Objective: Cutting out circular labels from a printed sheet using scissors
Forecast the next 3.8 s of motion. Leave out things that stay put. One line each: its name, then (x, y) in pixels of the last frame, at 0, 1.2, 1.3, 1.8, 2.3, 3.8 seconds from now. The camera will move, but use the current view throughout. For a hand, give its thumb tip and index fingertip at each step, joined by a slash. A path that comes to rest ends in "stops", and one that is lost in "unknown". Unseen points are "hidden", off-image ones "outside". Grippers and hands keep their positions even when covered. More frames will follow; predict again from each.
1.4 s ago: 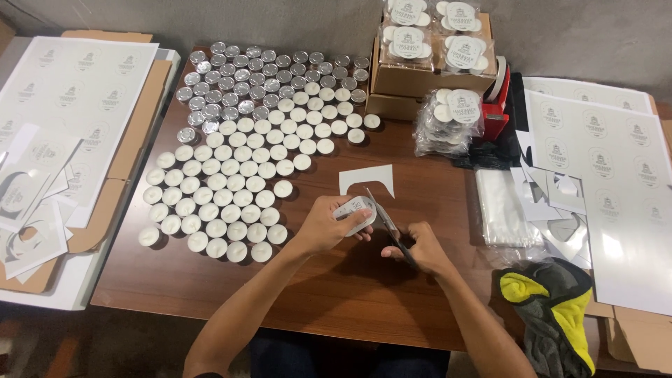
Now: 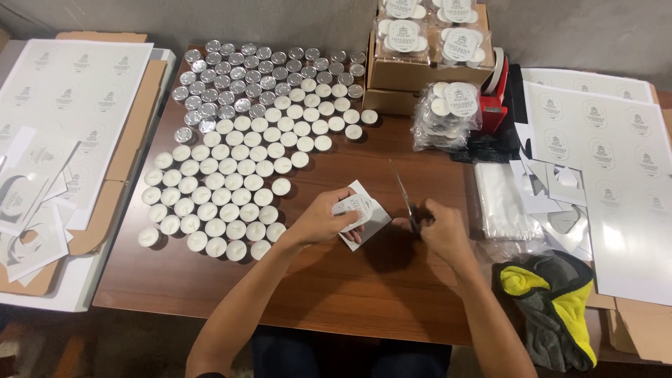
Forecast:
scissors with dark handles: (410, 210) (427, 214) stops
round white printed label: (352, 209) (348, 198) (348, 197) (347, 196) (365, 214) (365, 205)
white paper offcut with circular hole: (369, 219) (366, 221) (366, 221) (402, 198) (603, 188) (572, 206)
left hand: (361, 214)/(366, 215) (345, 203)/(353, 205) (346, 203)/(353, 202) (347, 203)/(354, 202) (364, 220)/(371, 210) (360, 199)/(363, 196)
right hand: (399, 230)/(411, 225) (421, 233)/(430, 223) (402, 219)/(410, 208) (422, 208)/(429, 192) (612, 214)/(632, 216) (520, 323)/(538, 308)

